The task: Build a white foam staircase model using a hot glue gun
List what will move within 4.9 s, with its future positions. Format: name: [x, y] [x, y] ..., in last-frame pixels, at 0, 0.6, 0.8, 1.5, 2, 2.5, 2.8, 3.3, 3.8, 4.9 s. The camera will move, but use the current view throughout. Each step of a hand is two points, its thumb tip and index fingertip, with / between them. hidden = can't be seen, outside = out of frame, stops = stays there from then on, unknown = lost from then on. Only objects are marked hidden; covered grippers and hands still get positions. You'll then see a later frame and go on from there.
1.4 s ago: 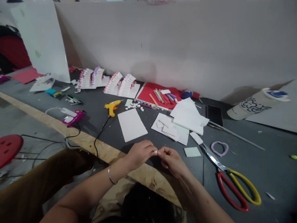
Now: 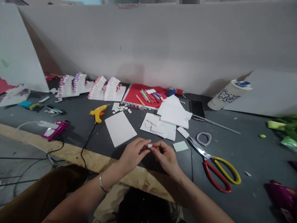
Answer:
rectangular white foam board: [120, 128] [120, 128] [120, 128] [120, 128] [120, 130] [136, 147] [136, 149] [136, 150] stops
small round white foam piece: [149, 146] [149, 149] [150, 148] [140, 142] [110, 119] [124, 122] [125, 119] [125, 117] [134, 123] [137, 127]
left hand: [148, 149]/[151, 144] [147, 151]/[152, 147] [148, 150]/[152, 147] [139, 143]/[142, 142] [110, 121]/[111, 120] [124, 124]/[125, 124] [125, 120]/[127, 119] [125, 118]/[128, 116] [134, 123]/[138, 120] [138, 129]/[140, 127]
right hand: [150, 147]/[151, 150] [153, 149]/[152, 152] [154, 149]/[152, 152] [149, 153]/[144, 148] [122, 153]/[118, 141] [139, 173]/[135, 160] [141, 172]/[135, 162] [141, 172]/[136, 161] [141, 127]/[141, 128] [140, 125]/[139, 128]

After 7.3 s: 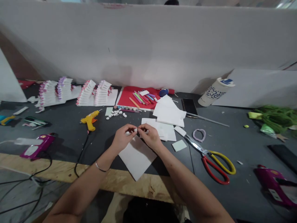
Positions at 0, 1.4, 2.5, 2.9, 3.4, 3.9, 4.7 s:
yellow hot glue gun: [90, 120] [88, 122] [175, 137] [171, 142] [166, 146] [166, 146] [166, 150]
small round white foam piece: [136, 130] [84, 130] [132, 134] [144, 129] [146, 132] stops
left hand: [136, 132]/[136, 129] [88, 130]/[85, 131] [135, 135]/[132, 134] [147, 130]/[144, 129] [149, 134]/[147, 131] stops
right hand: [139, 129]/[137, 131] [91, 125]/[93, 122] [167, 139]/[165, 136] [164, 145]/[160, 148] [161, 150]/[158, 154] [160, 151]/[157, 154] [159, 155]/[157, 155]

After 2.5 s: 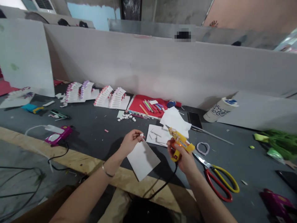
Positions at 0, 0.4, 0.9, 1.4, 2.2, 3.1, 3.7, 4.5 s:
yellow hot glue gun: [181, 142] [177, 146] [172, 148] [172, 149] [172, 152] [168, 148] [166, 146] [111, 135]
small round white foam piece: [142, 135] [153, 132] [154, 135] [154, 135] [154, 136] [153, 135] [140, 133] [114, 141]
left hand: [144, 136]/[141, 135] [155, 133]/[152, 133] [157, 137]/[155, 134] [157, 137]/[155, 135] [157, 136]/[155, 136] [156, 137]/[152, 137] [141, 134]/[138, 133] [117, 141]/[113, 142]
right hand: [173, 143]/[171, 141] [170, 148]/[165, 152] [167, 152]/[163, 156] [165, 153]/[162, 156] [164, 157]/[162, 157] unknown

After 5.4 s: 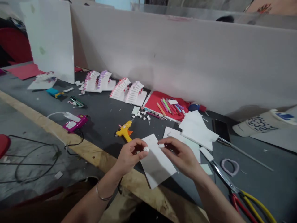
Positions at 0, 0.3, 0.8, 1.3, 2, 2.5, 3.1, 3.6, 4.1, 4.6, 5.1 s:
yellow hot glue gun: [124, 131] [124, 131] [124, 131] [124, 131] [124, 131] [124, 131] [124, 131] [128, 127] [150, 125] stops
rectangular white foam board: [156, 161] [156, 161] [156, 161] [156, 161] [156, 161] [156, 161] [156, 161] [153, 157] [159, 169] [161, 168] [174, 174]
small pale green foam rectangle: [206, 169] [206, 169] [206, 169] [206, 169] [206, 169] [206, 169] [206, 169] [206, 169] [206, 169] [204, 165] [203, 160]
small round white foam piece: [146, 149] [160, 159] [168, 163] [169, 162] [165, 154] [156, 148] [149, 121] [156, 123] hidden hidden hidden
small round white foam piece: [161, 146] [170, 163] [173, 164] [174, 161] [174, 157] [170, 152] [155, 122] [161, 122] stops
white foam sheet with offcuts: [182, 143] [182, 143] [182, 143] [182, 143] [182, 143] [182, 143] [182, 143] [182, 143] [182, 143] [186, 143] [186, 135]
left hand: [149, 153]/[146, 148] [162, 163]/[159, 156] [170, 164]/[167, 160] [167, 163]/[169, 158] [161, 157]/[164, 151] [159, 149]/[158, 148] [148, 123]/[149, 122] [124, 136]/[132, 135] [146, 130]/[149, 132] [168, 213]/[176, 186] [164, 207]/[181, 203]
right hand: [162, 146]/[159, 143] [171, 164]/[168, 161] [177, 165]/[171, 163] [177, 163]/[170, 159] [175, 160]/[170, 154] [170, 153]/[166, 149] [156, 122]/[153, 120] [159, 180]/[154, 165] [163, 188]/[162, 171] [191, 153]/[189, 143] [187, 145]/[187, 138]

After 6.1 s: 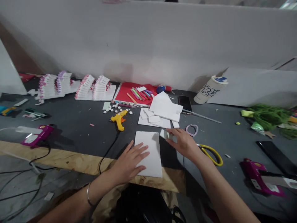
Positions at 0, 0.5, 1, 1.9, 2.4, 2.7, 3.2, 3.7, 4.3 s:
yellow hot glue gun: [119, 118] [119, 118] [119, 118] [119, 118] [165, 115] [179, 136] [159, 142] [161, 140] [168, 138]
small pale green foam rectangle: [164, 134] [141, 151] [142, 138] [142, 139] [142, 139] [142, 138] [145, 131] stops
left hand: [143, 166]/[149, 154] [140, 151]/[140, 147] [133, 146]/[136, 143] [110, 144]/[110, 145] [123, 140]/[124, 141] [138, 144]/[141, 135] [141, 135]/[143, 127] [145, 136]/[145, 129] [125, 118]/[129, 117]
right hand: [166, 139]/[164, 132] [149, 156]/[146, 148] [151, 144]/[148, 137] [113, 128]/[120, 117] [156, 125]/[155, 115] [174, 138]/[169, 137] [156, 147]/[153, 149] [160, 141]/[155, 146] [165, 138]/[159, 143]

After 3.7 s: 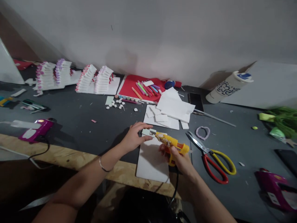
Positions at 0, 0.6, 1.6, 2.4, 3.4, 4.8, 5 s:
yellow hot glue gun: [172, 145] [179, 142] [170, 146] [164, 147] [173, 144] [165, 148] [165, 148]
small pale green foam rectangle: [148, 133] [149, 132] [155, 133] [156, 133] [152, 134] [156, 134] [156, 134]
left hand: [152, 138]/[151, 129] [129, 116]/[134, 115] [146, 135]/[151, 130] [146, 135]/[151, 131] [148, 137]/[150, 131] [151, 137]/[153, 131] [151, 137]/[153, 130]
right hand: [170, 146]/[162, 149] [175, 142]/[166, 146] [165, 149]/[167, 155] [159, 152]/[165, 156] [167, 147]/[169, 153] [160, 151]/[167, 157] [160, 151]/[167, 157]

